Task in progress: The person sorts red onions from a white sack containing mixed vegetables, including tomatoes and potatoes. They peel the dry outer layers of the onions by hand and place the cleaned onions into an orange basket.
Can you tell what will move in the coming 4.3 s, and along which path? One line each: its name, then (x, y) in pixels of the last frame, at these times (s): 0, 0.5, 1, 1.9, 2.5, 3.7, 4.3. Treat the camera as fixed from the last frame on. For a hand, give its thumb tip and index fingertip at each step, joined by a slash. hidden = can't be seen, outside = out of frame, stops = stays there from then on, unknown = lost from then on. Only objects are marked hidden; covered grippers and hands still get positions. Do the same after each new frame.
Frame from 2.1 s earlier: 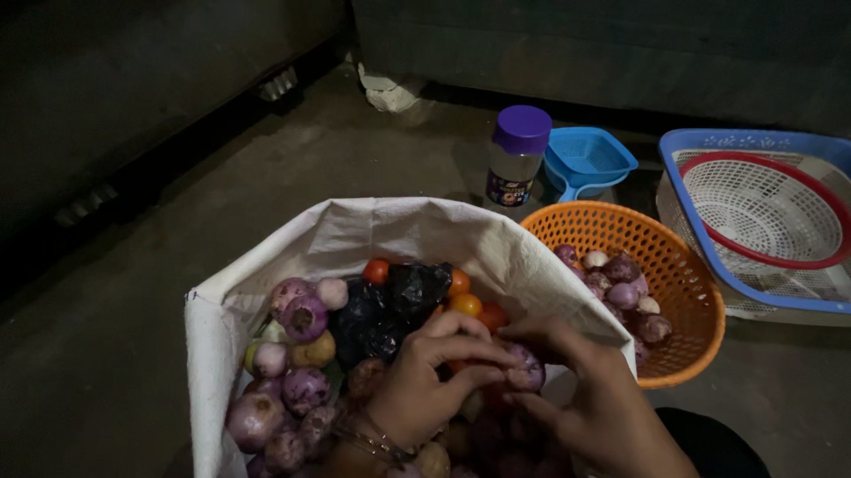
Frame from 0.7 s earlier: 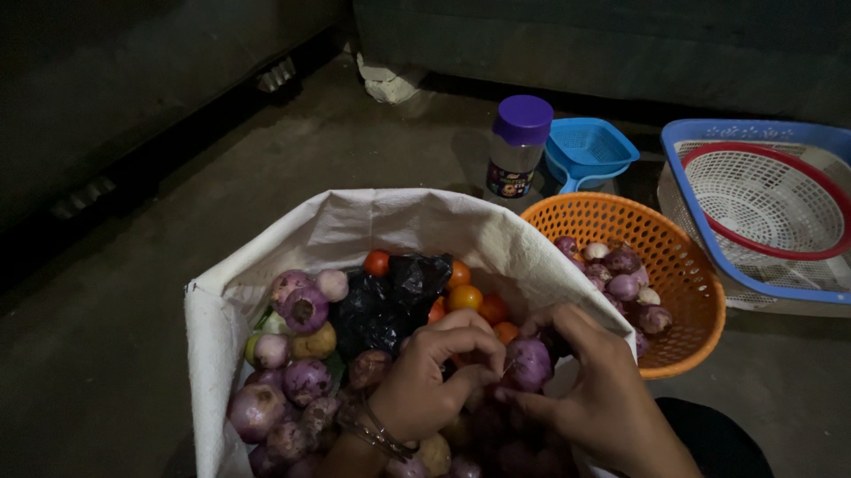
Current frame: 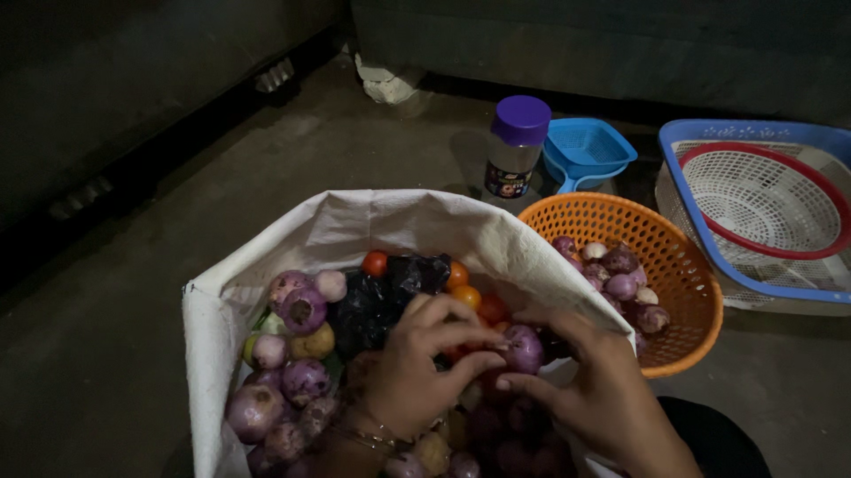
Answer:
purple red onion: (521, 349) (522, 350) (530, 333) (519, 342) (518, 339) (527, 349) (669, 328)
left hand: (494, 361)/(497, 339) (495, 363)/(497, 354) (495, 374)/(488, 356) (501, 357)/(486, 341) (493, 358)/(488, 349) (408, 283)/(412, 273) (460, 336)/(457, 324)
right hand: (503, 387)/(516, 312) (509, 389)/(512, 318) (523, 365)/(528, 309) (514, 376)/(511, 311) (521, 350)/(516, 321) (515, 378)/(508, 311) (713, 324)/(684, 310)

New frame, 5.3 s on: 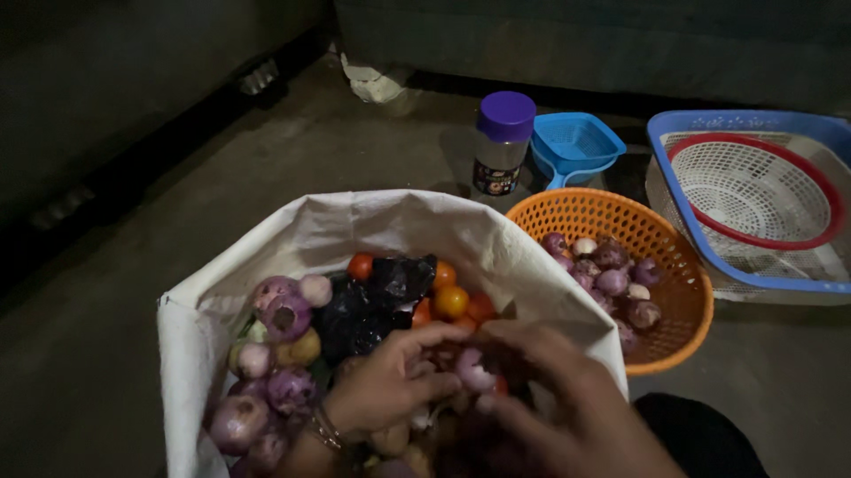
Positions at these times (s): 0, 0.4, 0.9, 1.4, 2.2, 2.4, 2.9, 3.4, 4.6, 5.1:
small red onion: (475, 370) (505, 371) (513, 362) hidden hidden hidden hidden hidden hidden hidden
black plastic bag: (375, 303) (375, 303) (375, 303) (375, 303) (354, 341) (324, 341) (323, 359) (327, 363) outside (350, 406)
left hand: (459, 385)/(476, 337) (486, 382)/(485, 341) (489, 381)/(481, 347) (361, 280)/(371, 283) (379, 352)/(375, 353) (355, 398)/(365, 401) (393, 286)/(399, 272) (333, 252)/(364, 280) (355, 143)/(358, 182) (327, 207)/(335, 228)
right hand: (488, 406)/(482, 340) (491, 412)/(492, 348) (495, 394)/(508, 334) (687, 325)/(665, 314) (446, 335)/(387, 289) (435, 332)/(401, 320) (399, 274)/(388, 261) (431, 428)/(404, 404) (298, 313)/(294, 176) (506, 318)/(468, 299)

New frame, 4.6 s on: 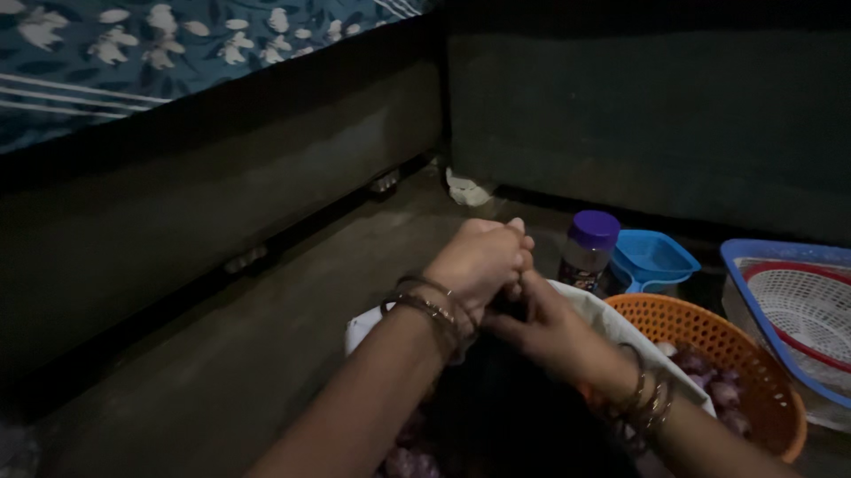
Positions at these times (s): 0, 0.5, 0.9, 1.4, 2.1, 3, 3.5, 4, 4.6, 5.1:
black plastic bag: (505, 405) (523, 387) (537, 342) (291, 279) (298, 423) (295, 410) stops
small dark red onion: hidden hidden hidden hidden hidden hidden hidden hidden (501, 387) (565, 386)
left hand: (526, 225)/(528, 248) (481, 266)/(480, 282) (512, 248)/(480, 192) (322, 173)/(300, 148) (284, 358)/(269, 349) (504, 388)/(496, 388) (462, 413)/(466, 406) (472, 392)/(476, 385) (493, 416)/(505, 384) (565, 402)/(554, 372)
right hand: (483, 326)/(486, 241) (615, 361)/(583, 345) (507, 219)/(489, 203) (324, 140)/(306, 130) (385, 299)/(385, 302) (536, 383)/(528, 379) (535, 392)/(521, 382) (532, 412)/(511, 397) (531, 402)/(516, 382) (572, 405)/(555, 375)

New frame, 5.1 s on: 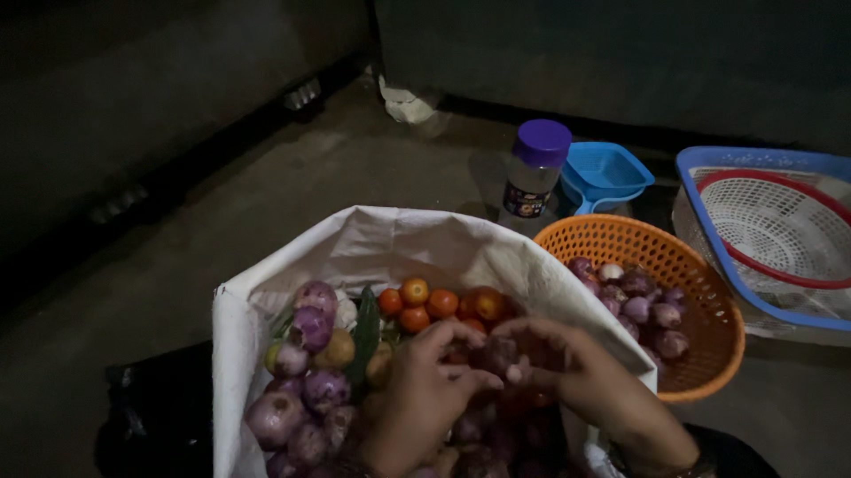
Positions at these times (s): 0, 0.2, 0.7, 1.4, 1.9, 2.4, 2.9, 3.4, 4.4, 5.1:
small dark red onion: (499, 355) (503, 357) (523, 341) (504, 352) (511, 346) (513, 364) (511, 359) (511, 354) (515, 355) (659, 344)
left hand: (498, 375)/(486, 340) (494, 382)/(479, 367) (478, 384)/(481, 377) (513, 380)/(476, 365) (462, 343)/(458, 346) (491, 377)/(488, 370) (493, 374)/(493, 350) (483, 362)/(475, 362) (473, 358)/(469, 359) outside/(485, 443)
right hand: (507, 376)/(489, 340) (510, 381)/(496, 341) (508, 365)/(520, 332) (521, 344)/(507, 358) (525, 344)/(504, 340) (512, 370)/(499, 356) (525, 346)/(508, 350) (517, 353)/(503, 346) (520, 350)/(505, 344) (681, 329)/(669, 323)

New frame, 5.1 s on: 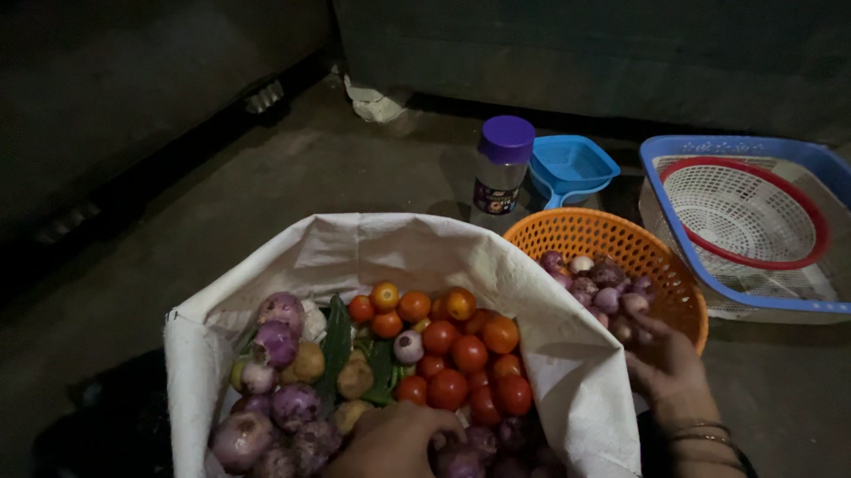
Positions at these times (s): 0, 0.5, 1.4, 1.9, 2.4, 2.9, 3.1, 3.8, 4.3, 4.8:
large red onion: (459, 461) (467, 387) (486, 377) (483, 386) (480, 394) (478, 377) stops
left hand: outside/(457, 444) (465, 422)/(456, 362) (438, 386)/(436, 381) (468, 396)/(464, 380) (463, 403)/(455, 396) (458, 391)/(453, 355) (460, 392)/(452, 385) (465, 394)/(455, 382) (466, 399)/(446, 371) (463, 393)/(455, 387)
right hand: (645, 315)/(634, 310) (610, 322)/(580, 270) (480, 419)/(462, 347) (479, 430)/(457, 357) (479, 443)/(459, 366) (475, 421)/(462, 347) (473, 426)/(460, 348) (473, 426)/(460, 349) (472, 429)/(460, 350) (475, 422)/(459, 352)

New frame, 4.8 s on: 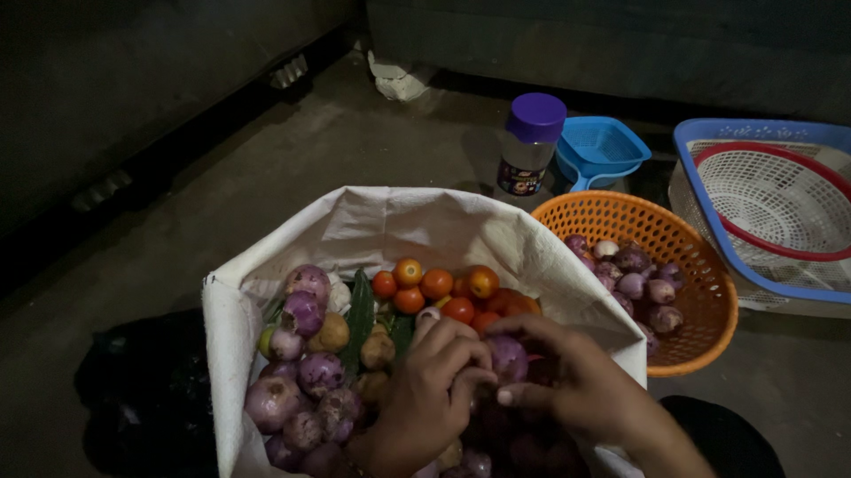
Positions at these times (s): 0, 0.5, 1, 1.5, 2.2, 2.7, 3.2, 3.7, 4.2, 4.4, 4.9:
large red onion: (504, 360) (512, 341) (508, 353) (521, 334) (505, 346) stops
left hand: (488, 371)/(481, 364) (453, 342)/(452, 334) (484, 363)/(482, 349) (450, 358)/(457, 349) (489, 384)/(483, 356) (489, 387)/(484, 356) (489, 387)/(482, 362) (487, 385)/(483, 357) (489, 384)/(489, 357) (491, 387)/(493, 354) (491, 380)/(490, 357)
right hand: (499, 399)/(484, 331) (511, 375)/(498, 314) (506, 390)/(486, 324) (517, 359)/(506, 305) (505, 378)/(488, 317) (500, 384)/(489, 324) (499, 386)/(491, 325) (500, 383)/(491, 325) (501, 384)/(496, 326) stops

